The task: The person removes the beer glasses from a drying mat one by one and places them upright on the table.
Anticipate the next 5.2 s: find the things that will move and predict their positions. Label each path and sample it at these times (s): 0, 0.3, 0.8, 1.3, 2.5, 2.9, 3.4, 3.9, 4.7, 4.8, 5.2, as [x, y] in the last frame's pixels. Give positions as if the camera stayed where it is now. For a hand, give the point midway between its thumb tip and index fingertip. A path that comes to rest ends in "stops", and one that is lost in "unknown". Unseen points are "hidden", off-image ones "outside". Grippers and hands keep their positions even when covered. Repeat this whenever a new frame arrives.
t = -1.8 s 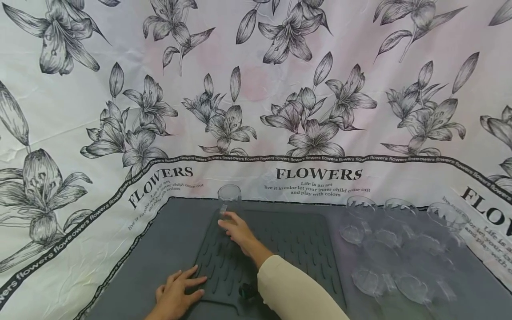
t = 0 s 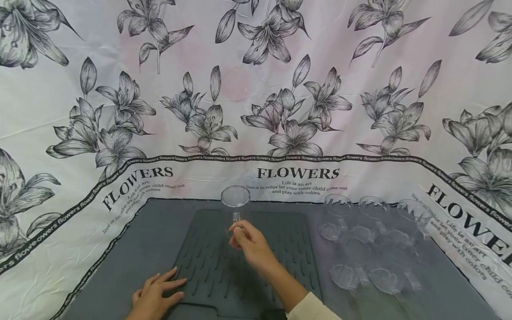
clear beer glass with handle: [235, 210] [245, 213] [278, 216] [312, 209] [302, 219] [289, 227] [281, 239] [269, 233] [279, 244] stops
left hand: [193, 286] [193, 285] [193, 285] [193, 285] [210, 255] [235, 226] [259, 231] [248, 229] [264, 255] [264, 257] [261, 254]
right hand: [236, 229] [247, 235] [275, 243] [309, 235] [295, 254] [286, 265] [278, 278] [322, 262] [314, 257] [310, 259] [306, 263]

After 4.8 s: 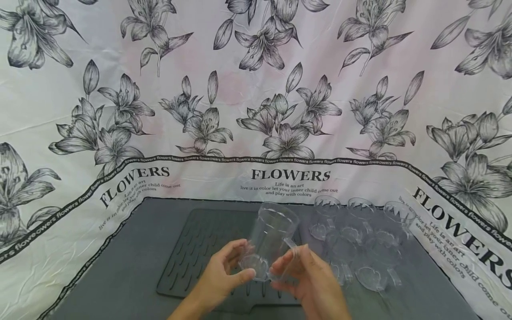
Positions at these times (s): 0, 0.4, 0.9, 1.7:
clear beer glass with handle: [270, 240] [270, 237] [306, 221] [358, 212]
left hand: [254, 251] [252, 248] [211, 248] [186, 265]
right hand: [296, 251] [292, 255] [326, 245] [379, 241]

